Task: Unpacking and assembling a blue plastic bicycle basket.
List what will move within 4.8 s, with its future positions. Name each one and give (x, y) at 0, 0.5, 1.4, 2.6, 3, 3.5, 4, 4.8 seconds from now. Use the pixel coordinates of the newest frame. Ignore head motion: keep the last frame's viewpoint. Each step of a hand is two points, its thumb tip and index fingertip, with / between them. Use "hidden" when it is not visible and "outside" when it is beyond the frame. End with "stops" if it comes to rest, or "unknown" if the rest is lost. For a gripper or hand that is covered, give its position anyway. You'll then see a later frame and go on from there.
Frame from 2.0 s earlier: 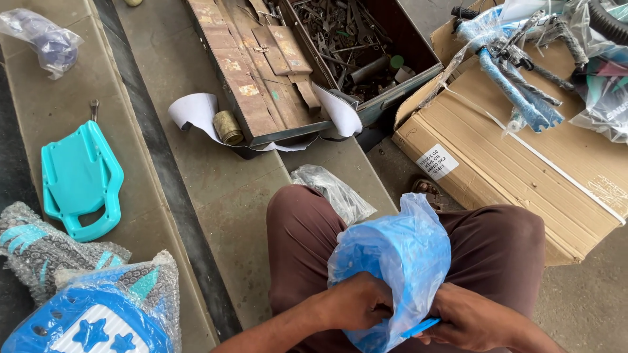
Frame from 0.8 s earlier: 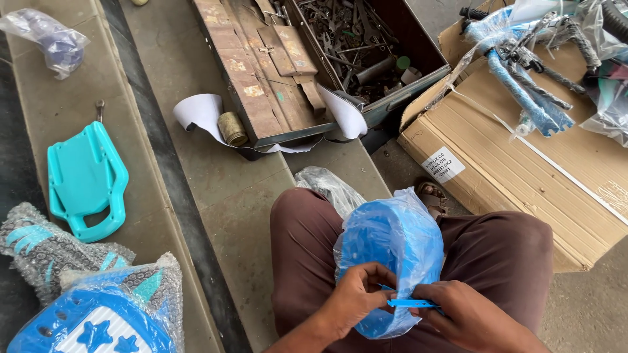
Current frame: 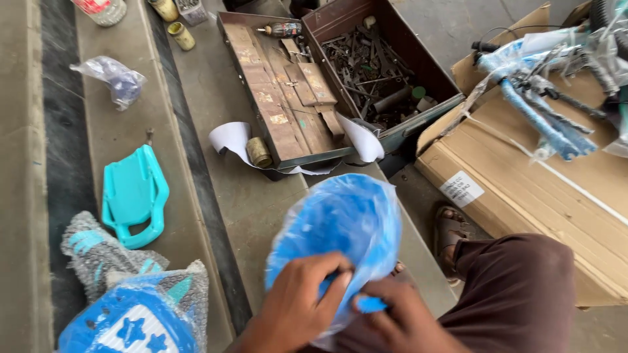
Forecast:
blue plastic basket in clear wrap: (336, 245) (271, 262) (267, 241) (255, 236) (251, 234) (243, 235) (239, 242) (243, 245)
blue perforated plastic strap: (371, 304) (312, 330) (295, 301) (282, 294) (280, 293) (265, 287) (260, 289) (270, 287)
blue perforated plastic strap: hidden hidden (317, 286) (358, 242) (374, 245) (326, 312) (311, 291) (275, 254)
left hand: (349, 279)/(349, 277) (326, 292)/(304, 269) (299, 258)/(276, 243) (265, 235)/(257, 226) (251, 228)/(249, 229) (222, 224)/(223, 248) (215, 222)/(235, 228) (225, 224)/(230, 245)
right hand: (365, 314)/(366, 297) (310, 338)/(302, 334) (299, 294)/(303, 287) (349, 248)/(341, 239) (394, 267)/(376, 253) (328, 318)/(318, 286) (325, 308)/(309, 277) (280, 265)/(269, 244)

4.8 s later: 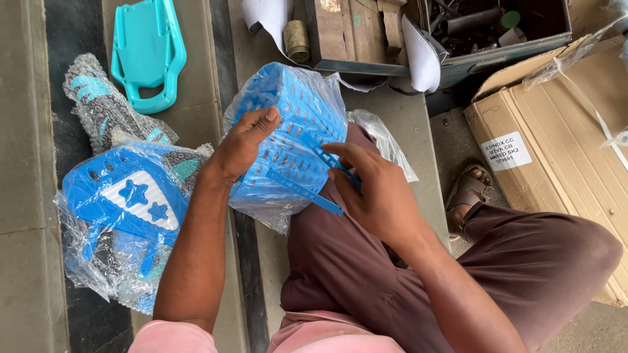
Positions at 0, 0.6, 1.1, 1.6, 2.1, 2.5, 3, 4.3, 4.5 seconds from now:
blue plastic basket in clear wrap: (286, 139) (288, 142) (287, 138) (300, 137) (309, 142) (313, 144) (315, 145) (312, 145) (299, 143)
blue perforated plastic strap: (305, 192) (310, 200) (312, 198) (331, 211) (346, 225) (344, 226) (350, 224) (348, 217) (339, 209)
blue perforated plastic strap: (329, 160) (328, 154) (332, 155) (359, 171) hidden hidden hidden (357, 170) (360, 172)
left hand: (274, 109)/(272, 135) (287, 122)/(275, 145) (298, 121)/(281, 149) (347, 149)/(327, 160) (363, 168)/(350, 153) (360, 157)/(349, 152) (364, 160)/(346, 162) (352, 147)/(336, 153) (336, 135)/(321, 137)
right hand: (331, 174)/(326, 146) (330, 170)/(324, 146) (337, 173)/(331, 149) (349, 174)/(352, 166) (357, 174)/(353, 175) (351, 172)/(355, 182) (357, 173)/(356, 201) (369, 184)/(363, 207) (380, 195)/(367, 210)

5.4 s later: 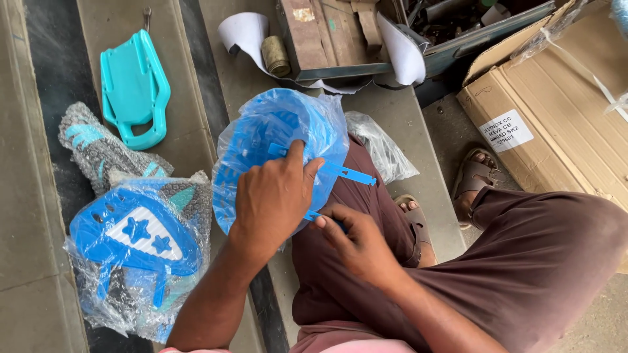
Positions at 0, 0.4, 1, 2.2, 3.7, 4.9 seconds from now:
blue plastic basket in clear wrap: (278, 157) (237, 105) (260, 105) stops
blue perforated plastic strap: (312, 216) (261, 164) (268, 150) (261, 143) stops
blue perforated plastic strap: (339, 171) (293, 133) (291, 136) (285, 128) stops
left hand: (320, 162)/(298, 152) (276, 121)/(256, 106) (281, 135)/(274, 110) (435, 200)/(434, 184) (416, 137)/(408, 125) (408, 135)/(399, 126)
right hand: (318, 221)/(316, 230) (368, 223)/(360, 222) (389, 224)/(380, 228) (392, 224)/(388, 232) (387, 216)/(387, 221) (391, 220)/(391, 223)

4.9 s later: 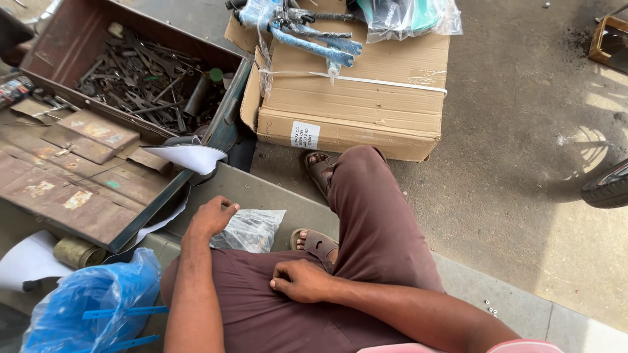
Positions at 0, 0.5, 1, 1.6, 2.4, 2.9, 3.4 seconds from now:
clear bag of teal and black parts: (407, 17) (407, 17) (407, 17) (407, 17) (407, 17) (407, 17) (413, 31)
left hand: (236, 207)/(227, 205) (256, 244)/(223, 231) (270, 227)/(232, 201) (295, 177)/(281, 167) (342, 192)/(330, 180) (340, 180)/(329, 165) (332, 132)/(321, 117)
right hand: (272, 284)/(278, 284) (288, 297)/(291, 288) (322, 291)/(322, 282) (346, 248)/(346, 246) (375, 134)/(368, 143) (418, 47)/(404, 51) (403, 54)/(410, 57)

